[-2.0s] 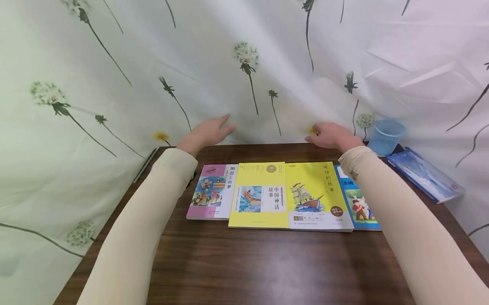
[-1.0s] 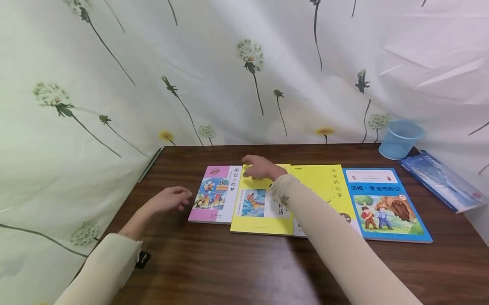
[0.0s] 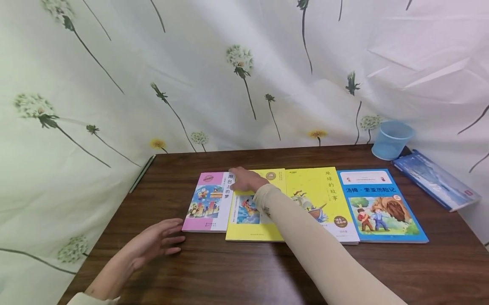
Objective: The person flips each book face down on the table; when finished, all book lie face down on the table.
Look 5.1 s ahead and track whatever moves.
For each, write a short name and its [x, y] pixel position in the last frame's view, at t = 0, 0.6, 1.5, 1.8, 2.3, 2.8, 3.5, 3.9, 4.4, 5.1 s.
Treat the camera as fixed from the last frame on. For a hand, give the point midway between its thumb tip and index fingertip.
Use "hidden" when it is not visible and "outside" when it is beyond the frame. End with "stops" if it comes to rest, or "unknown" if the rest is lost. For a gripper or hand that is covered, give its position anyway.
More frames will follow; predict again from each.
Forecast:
left hand: [170, 220] [169, 220] [170, 218] [175, 215] [181, 212] [180, 212] [178, 210] [177, 209] [179, 209] [189, 208]
right hand: [219, 179] [219, 179] [219, 178] [219, 178] [219, 178] [219, 178] [218, 178] [216, 174] [197, 168] [193, 165]

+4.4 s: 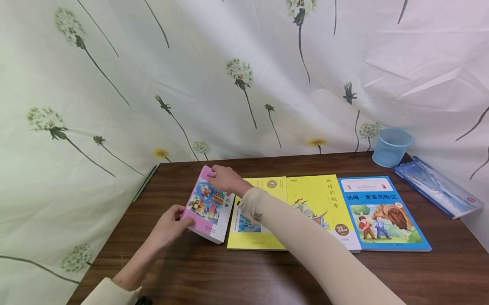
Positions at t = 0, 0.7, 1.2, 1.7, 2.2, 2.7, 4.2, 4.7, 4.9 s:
small pink book: [209, 203] [213, 207] [216, 206] [219, 206] [219, 207] [218, 207] [208, 203] stops
left hand: [182, 216] [191, 215] [197, 214] [201, 214] [207, 211] [206, 205] [177, 217] [172, 213] [171, 213]
right hand: [199, 176] [195, 172] [201, 167] [205, 168] [206, 168] [210, 166] [211, 167] [213, 170] [213, 173]

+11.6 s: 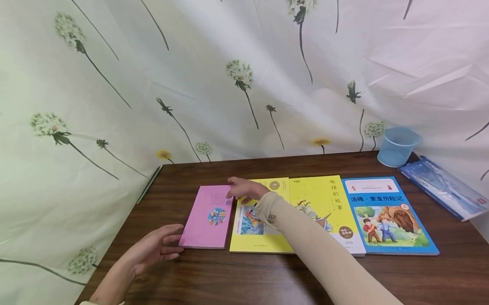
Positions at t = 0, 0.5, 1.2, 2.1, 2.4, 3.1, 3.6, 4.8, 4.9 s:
left hand: [170, 226] [171, 224] [216, 225] [221, 239] [220, 241] [220, 239] [219, 238] [213, 237] [212, 236]
right hand: [217, 188] [223, 185] [263, 181] [269, 182] stops

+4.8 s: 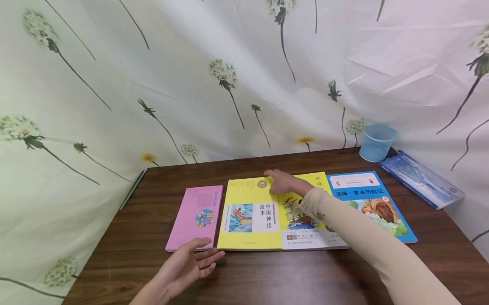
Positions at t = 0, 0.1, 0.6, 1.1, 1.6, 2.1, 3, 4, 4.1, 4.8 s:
left hand: [200, 238] [199, 238] [199, 235] [202, 232] [210, 226] [213, 221] [215, 220] [213, 220] stops

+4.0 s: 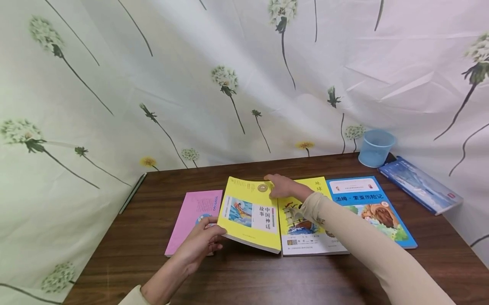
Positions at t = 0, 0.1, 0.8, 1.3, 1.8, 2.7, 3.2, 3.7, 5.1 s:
yellow book with square blue cover picture: [250, 213] [250, 213] [248, 211] [246, 209] [247, 209] [250, 210] [252, 211] [254, 211] [263, 211]
left hand: [214, 224] [214, 224] [212, 221] [211, 221] [213, 220] [225, 219] [227, 221] [230, 222] [237, 219]
right hand: [257, 187] [257, 187] [256, 187] [251, 180] [227, 179] [221, 165] [226, 160] [230, 158] [240, 154]

